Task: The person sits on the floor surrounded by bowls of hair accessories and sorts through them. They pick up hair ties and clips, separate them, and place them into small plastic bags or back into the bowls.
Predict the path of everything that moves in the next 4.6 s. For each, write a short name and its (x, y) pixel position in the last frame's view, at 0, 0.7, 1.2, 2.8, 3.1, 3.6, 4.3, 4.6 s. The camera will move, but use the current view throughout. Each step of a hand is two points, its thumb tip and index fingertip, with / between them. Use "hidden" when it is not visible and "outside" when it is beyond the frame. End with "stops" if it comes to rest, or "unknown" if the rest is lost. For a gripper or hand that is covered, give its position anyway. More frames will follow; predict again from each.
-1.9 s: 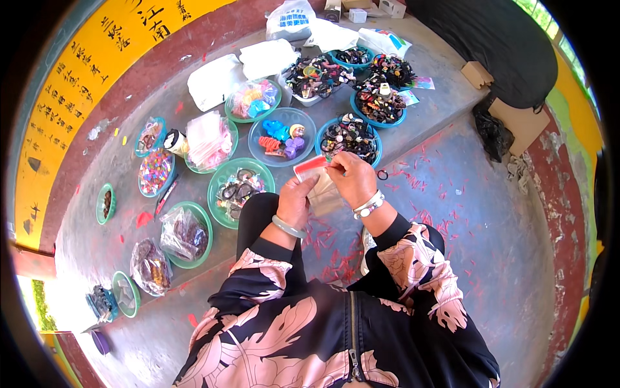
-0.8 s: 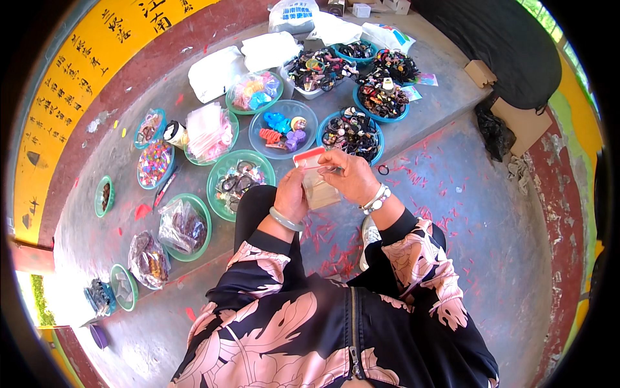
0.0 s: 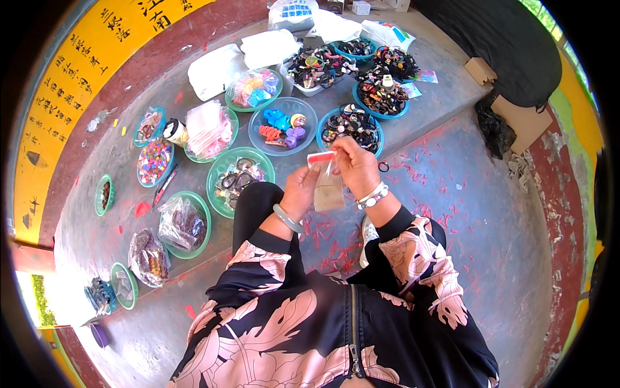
single small clear bag with red strip: (327, 170) (348, 136) (352, 140) (341, 149) (335, 145) (329, 166) (323, 155) (324, 157)
left hand: (317, 168)/(325, 169) (294, 174)/(295, 174) (297, 171)/(299, 172) unknown
right hand: (337, 151)/(335, 148) (367, 125)/(365, 123) (368, 129)/(366, 128) (350, 151)/(346, 151) (352, 150)/(348, 149) (335, 164)/(332, 162) (331, 166)/(329, 166) (332, 167)/(331, 168)

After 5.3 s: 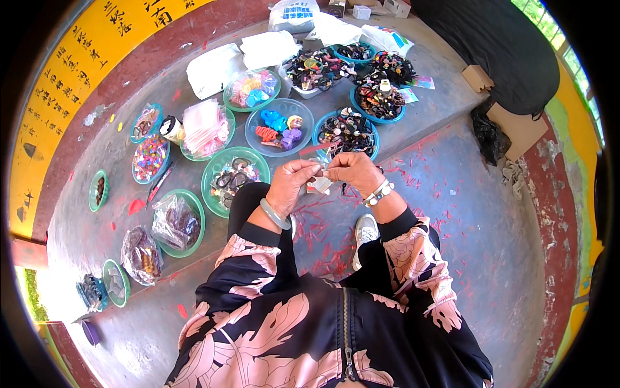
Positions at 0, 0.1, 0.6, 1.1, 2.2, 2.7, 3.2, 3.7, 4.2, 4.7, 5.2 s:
single small clear bag with red strip: (321, 160) (321, 160) (321, 165) (318, 169) (314, 172) (316, 171) (310, 165) (302, 141) (307, 141) stops
dark hair tie with ornament: hidden hidden hidden hidden hidden hidden hidden hidden (353, 126) (359, 111) (368, 109)
left hand: (314, 167)/(320, 165) (314, 167)/(319, 165) (318, 170)/(320, 169) (324, 180)/(329, 177) (313, 170)/(319, 170) (315, 171)/(316, 167) (306, 162)/(309, 158) (299, 142)/(303, 139) stops
right hand: (326, 174)/(328, 173) (326, 173)/(328, 171) (331, 167)/(329, 158) (331, 176)/(328, 170) (323, 187)/(321, 185) (324, 186)/(322, 180) (319, 187)/(314, 179) (364, 123)/(366, 118) (353, 134)/(357, 128) (368, 108)/(367, 105) (379, 106)/(382, 101)

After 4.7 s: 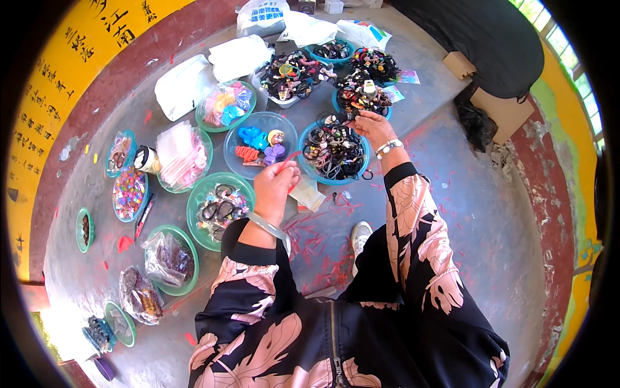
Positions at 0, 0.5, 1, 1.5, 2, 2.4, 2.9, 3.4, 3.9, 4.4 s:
single small clear bag with red strip: (293, 164) (294, 161) (294, 161) (294, 164) (298, 164) (308, 176) (314, 176) (317, 179) stops
dark hair tie with ornament: (348, 120) (361, 124) (348, 133) (333, 142) (329, 155) (325, 168) (325, 169) (323, 173) (323, 178) (319, 185)
left hand: (291, 166)/(294, 164) (289, 164)/(293, 162) (290, 165)/(293, 162) (292, 164)/(295, 161) (298, 168)/(302, 166) (307, 179)/(306, 178) (311, 178)/(311, 179) (310, 176)/(316, 171) (313, 174)/(321, 170) (314, 169)/(322, 173)
right hand: (357, 117)/(356, 114) (373, 120)/(375, 113) (366, 122)/(349, 119) (345, 139)/(338, 128) (336, 150)/(332, 141) (330, 167)/(327, 159) (328, 164)/(327, 160) (332, 169)/(327, 162) (333, 166)/(330, 166) (330, 174)/(324, 171)

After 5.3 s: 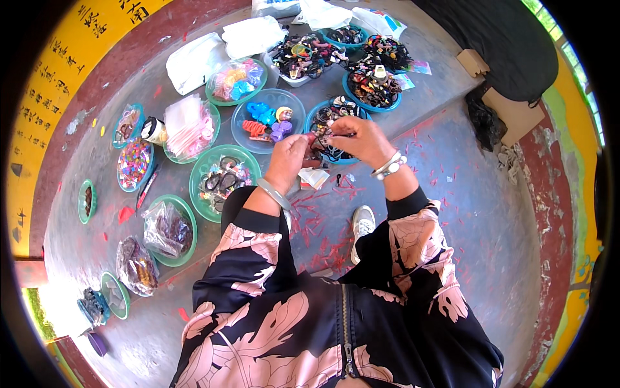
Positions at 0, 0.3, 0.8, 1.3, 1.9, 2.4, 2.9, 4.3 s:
dark hair tie with ornament: (323, 146) (320, 150) (329, 153) (324, 157) (321, 164) (323, 165) (317, 166) (317, 162)
right hand: (330, 141)/(333, 129) (320, 148)/(328, 134) (342, 146)/(329, 134) (330, 153)/(325, 142) (319, 150)/(318, 143) (325, 148)/(322, 147) (328, 161)/(323, 157) (326, 158)/(325, 157)

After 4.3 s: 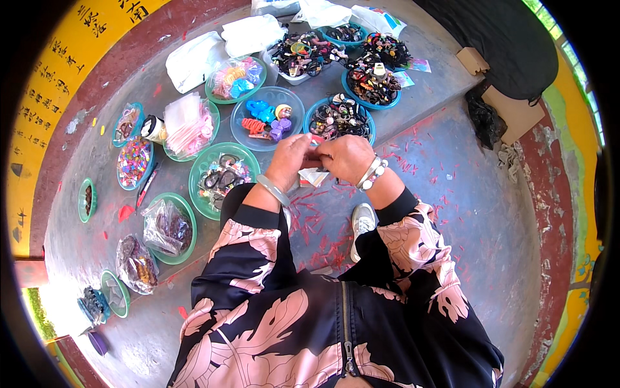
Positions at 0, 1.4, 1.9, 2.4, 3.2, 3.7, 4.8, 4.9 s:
single small clear bag with red strip: (315, 149) (316, 138) (315, 134) (314, 134) (314, 136) (313, 134) (314, 139) (314, 141)
dark hair tie with ornament: (315, 159) (319, 152) (318, 149) (319, 149) (316, 149) stops
left hand: (306, 135)/(319, 141) (314, 142)/(313, 139) (309, 135)/(312, 134) (303, 129)/(313, 131) (301, 130)/(310, 129) (300, 129)/(311, 127) (307, 134)/(316, 133) (308, 135)/(316, 134)
right hand: (324, 155)/(323, 154) (328, 127)/(327, 136) (324, 133)/(323, 135) (325, 132)/(324, 132) (325, 132)/(323, 136) (329, 129)/(325, 134) (327, 131)/(326, 127) (324, 134)/(321, 132)

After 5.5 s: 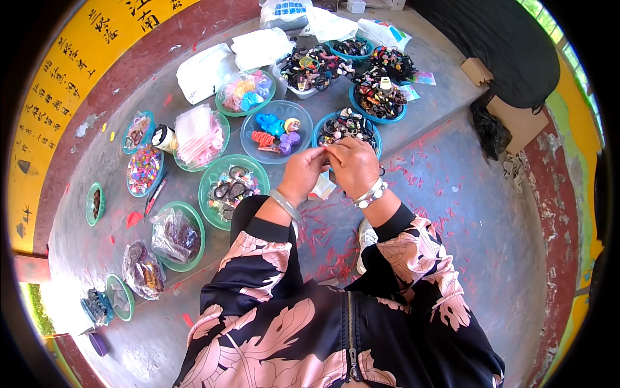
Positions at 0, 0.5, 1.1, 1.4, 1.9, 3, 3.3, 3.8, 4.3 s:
left hand: (323, 154)/(330, 150) (324, 163)/(330, 156) (327, 166)/(331, 161) (328, 167)/(332, 163) (327, 164)/(332, 159) (326, 159)/(335, 155) (326, 156)/(334, 153) (329, 164)/(333, 154) (329, 165)/(333, 156)

